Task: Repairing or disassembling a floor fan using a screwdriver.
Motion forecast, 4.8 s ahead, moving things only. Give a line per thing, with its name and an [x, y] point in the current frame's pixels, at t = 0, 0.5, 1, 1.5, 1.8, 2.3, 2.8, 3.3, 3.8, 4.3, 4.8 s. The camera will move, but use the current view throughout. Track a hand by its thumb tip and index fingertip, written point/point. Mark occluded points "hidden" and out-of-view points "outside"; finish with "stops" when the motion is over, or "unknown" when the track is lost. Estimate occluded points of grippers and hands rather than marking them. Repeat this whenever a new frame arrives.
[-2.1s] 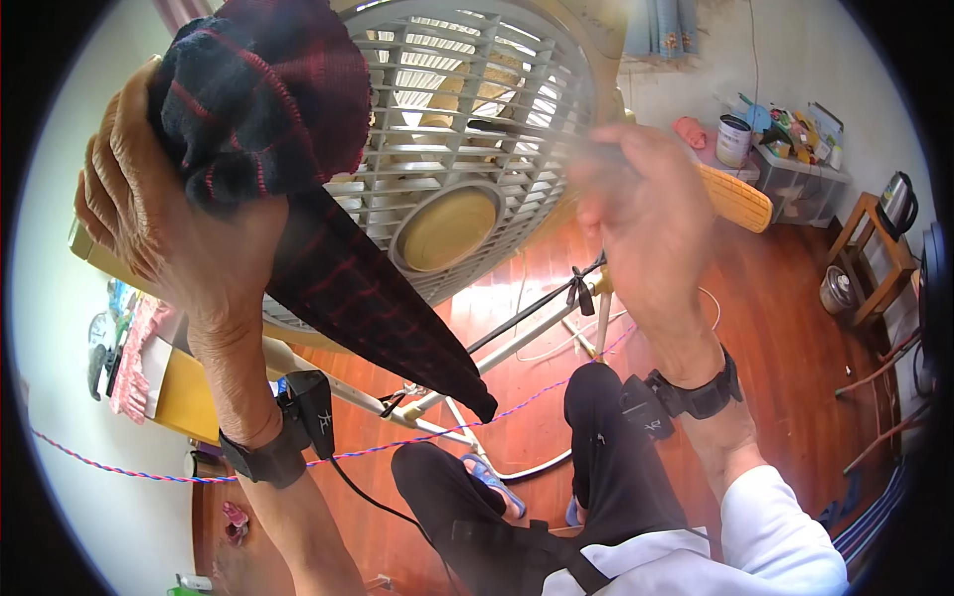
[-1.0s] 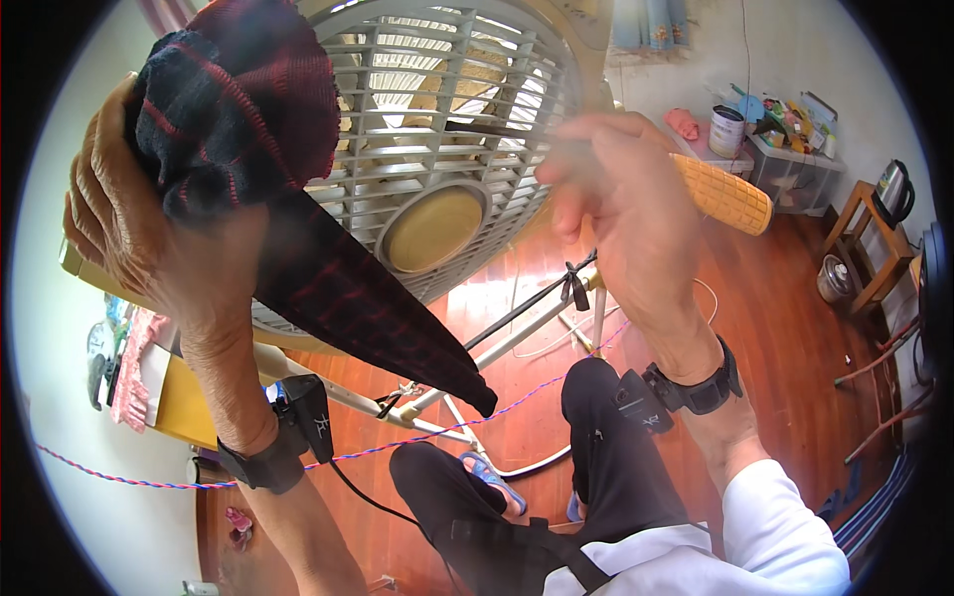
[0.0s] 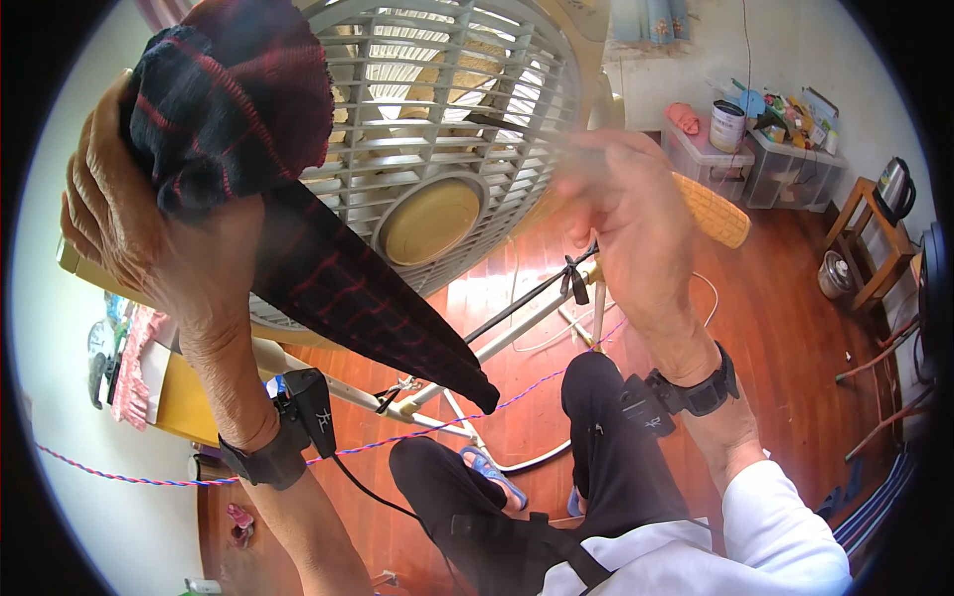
orange-handled screwdriver: [626, 164] [617, 177] [606, 187] [662, 193] [659, 183] [646, 165] [645, 161] [684, 150] [685, 145] [650, 130] [685, 149]
left hand: [219, 121]/[142, 71] [193, 125]/[135, 70] [202, 124]/[137, 69] [202, 124]/[134, 74] [193, 116]/[128, 69] [181, 121]/[131, 77] [177, 120]/[135, 78] [182, 118]/[134, 77] [173, 118]/[130, 83] [171, 116]/[128, 81] [186, 113]/[129, 75]
right hand: [622, 147]/[578, 142] [592, 156]/[564, 143] [561, 175]/[555, 156] [631, 178]/[607, 162] [632, 158]/[601, 145] [618, 148]/[585, 136] [618, 152]/[595, 137] [672, 134]/[641, 126] [672, 125]/[642, 116] [633, 117]/[613, 112] [684, 138]/[655, 127]

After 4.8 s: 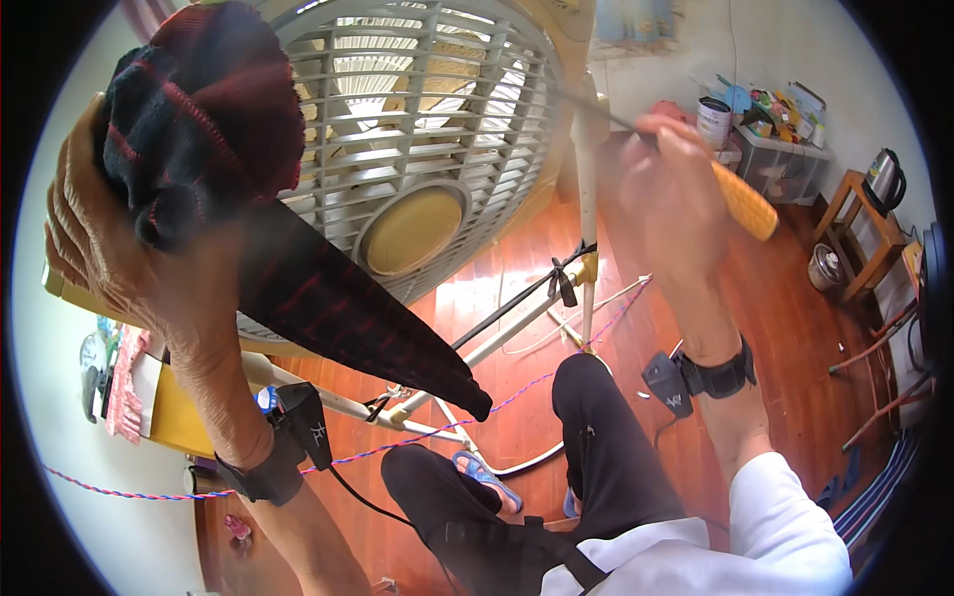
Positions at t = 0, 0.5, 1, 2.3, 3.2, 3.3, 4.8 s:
orange-handled screwdriver: [668, 150] [599, 415] [592, 418] [651, 302] [615, 350] [608, 364] [465, 511]
dark red plaid cloth: [244, 194] [245, 205] [248, 226] [429, 386] [452, 474] [460, 482] [454, 494]
left hand: [165, 130]/[109, 93] [176, 135]/[117, 90] [187, 160]/[120, 90] [406, 391]/[357, 327] [452, 492]/[398, 415] [455, 502]/[408, 428] [438, 507]/[428, 488]
right hand: [667, 139]/[637, 129] [583, 417]/[583, 416] [580, 417]/[579, 415] [653, 292]/[590, 321] [548, 362]/[541, 368] [536, 387]/[536, 387] [465, 530]/[481, 517]

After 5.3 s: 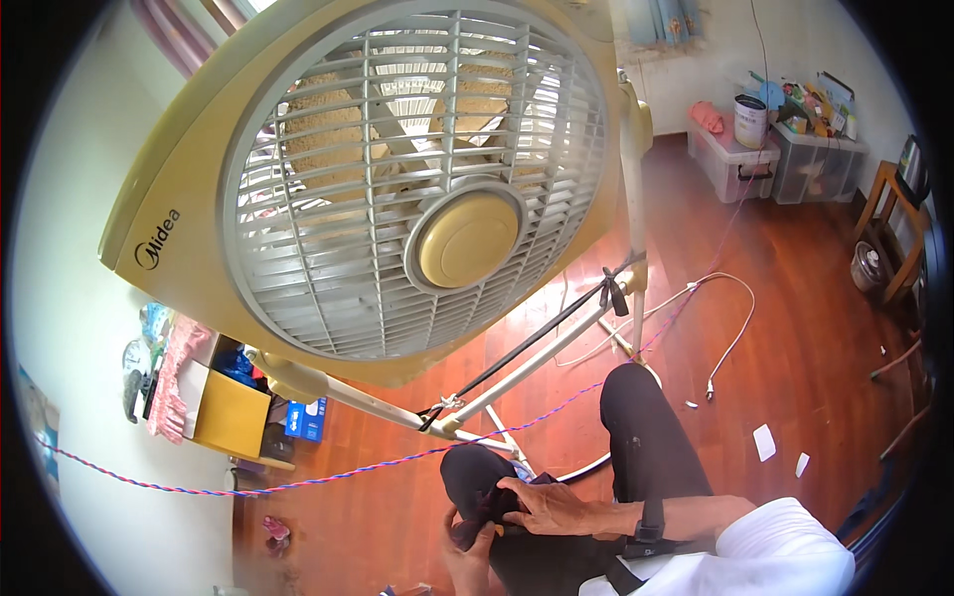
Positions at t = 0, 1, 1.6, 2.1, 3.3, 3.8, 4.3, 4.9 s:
dark red plaid cloth: [492, 507] [499, 512] [509, 519] [499, 525] [495, 532] [532, 418] [473, 379] [467, 437]
left hand: [487, 525]/[460, 508] [498, 532]/[457, 513] [486, 545]/[473, 532] [471, 555]/[453, 536] outside outside outside/[361, 595] [491, 458]/[445, 402]
right hand: [508, 519]/[506, 490] [526, 517]/[513, 496] [524, 511]/[517, 496] [519, 514]/[513, 502] [509, 522]/[504, 516] [554, 406]/[550, 394] [485, 378]/[481, 351] [441, 401]/[417, 352]

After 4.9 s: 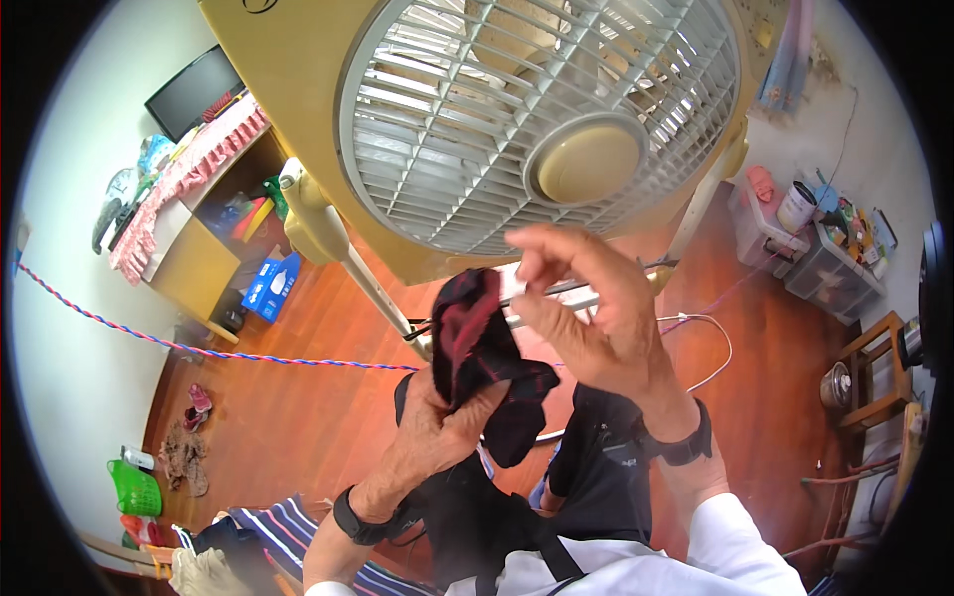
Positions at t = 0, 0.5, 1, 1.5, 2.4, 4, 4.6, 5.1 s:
orange-handled screwdriver: hidden hidden hidden outside [414, 530] [499, 264] [460, 274] [461, 274]
dark red plaid cloth: [484, 358] [457, 405] [495, 383] [470, 508] stops
left hand: [506, 388]/[476, 313] [480, 424]/[465, 385] [502, 428]/[500, 419] [347, 577]/[322, 566] [375, 562]/[365, 537] [336, 565]/[327, 557] stops
right hand: [514, 303]/[515, 241] [449, 324]/[435, 247] [494, 327]/[465, 300] [471, 517]/[452, 509] [439, 538]/[410, 507] [637, 339]/[631, 305] [650, 327]/[636, 294] [660, 323]/[645, 289]

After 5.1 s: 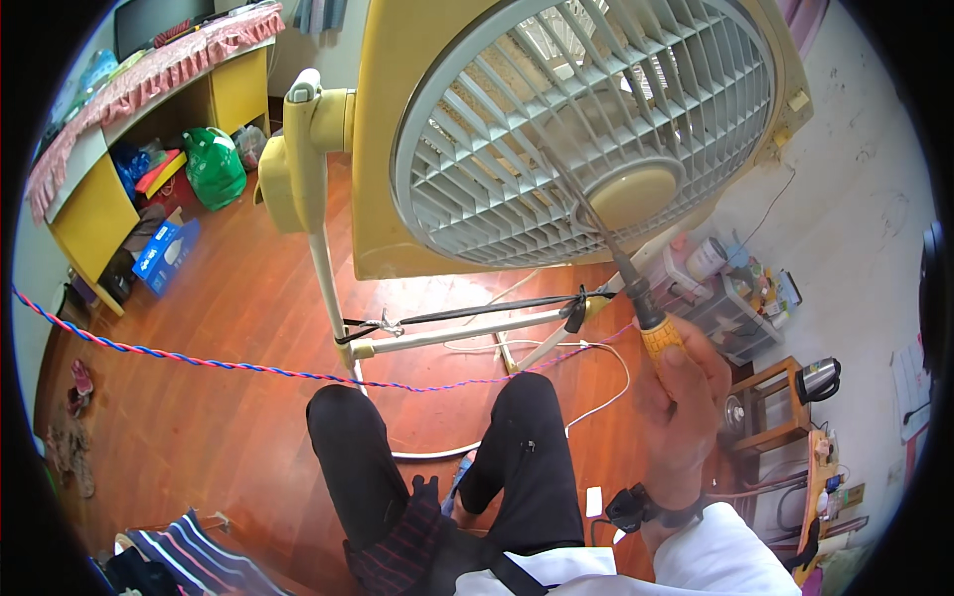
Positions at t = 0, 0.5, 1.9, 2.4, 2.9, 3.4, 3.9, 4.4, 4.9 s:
orange-handled screwdriver: [637, 291] [571, 302] [816, 295] [841, 263] [804, 254] [753, 297] [659, 303] [566, 325] [563, 316]
left hand: outside/[244, 595] outside/[252, 593] [237, 562]/[221, 536] [368, 180]/[285, 79] [421, 131]/[353, 78] [411, 153]/[366, 73] [414, 154]/[369, 67] [416, 149]/[370, 65] [420, 148]/[371, 65]
right hand: [670, 351]/[643, 319] [642, 358]/[602, 327] [688, 343]/[706, 297] [693, 317]/[706, 271] [696, 317]/[698, 268] [654, 350]/[674, 310] [593, 374]/[620, 325] [529, 379]/[528, 340] [525, 363]/[515, 328]

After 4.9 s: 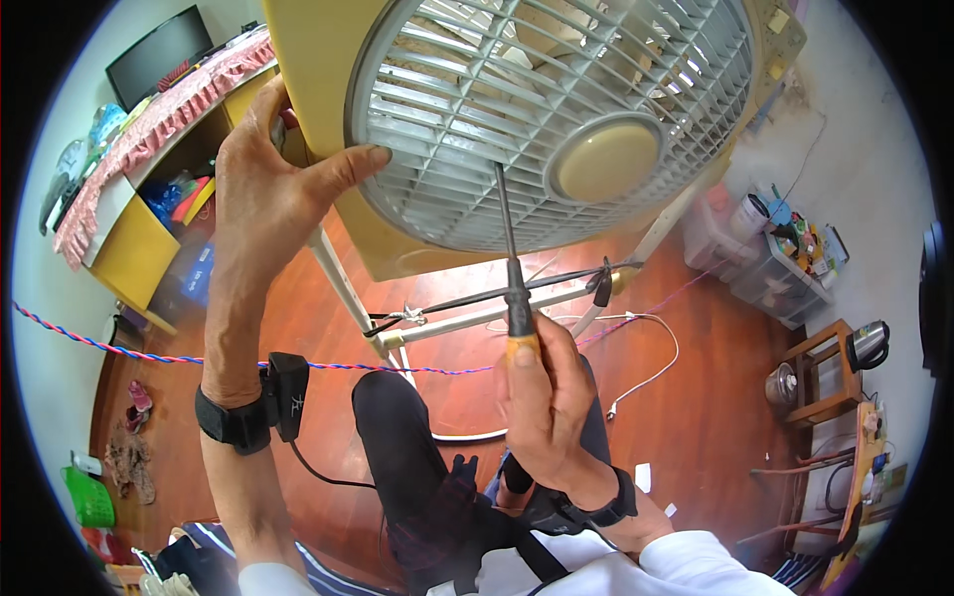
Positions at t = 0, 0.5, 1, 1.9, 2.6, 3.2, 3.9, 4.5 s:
orange-handled screwdriver: [517, 302] [526, 262] [546, 309] [642, 279] [628, 279] [630, 367] [582, 317] [576, 286]
left hand: [384, 157]/[330, 91] [387, 168]/[326, 89] [386, 167]/[322, 81] [388, 170]/[323, 76] [390, 173]/[323, 84] [437, 278]/[448, 238] [456, 297]/[459, 282] [453, 346]/[451, 337]
right hand: [518, 346]/[512, 311] [532, 310]/[518, 279] [554, 349]/[541, 314] [664, 324]/[680, 280] [653, 334]/[659, 285] [650, 403]/[654, 372] [595, 384]/[609, 340] [613, 358]/[601, 301]

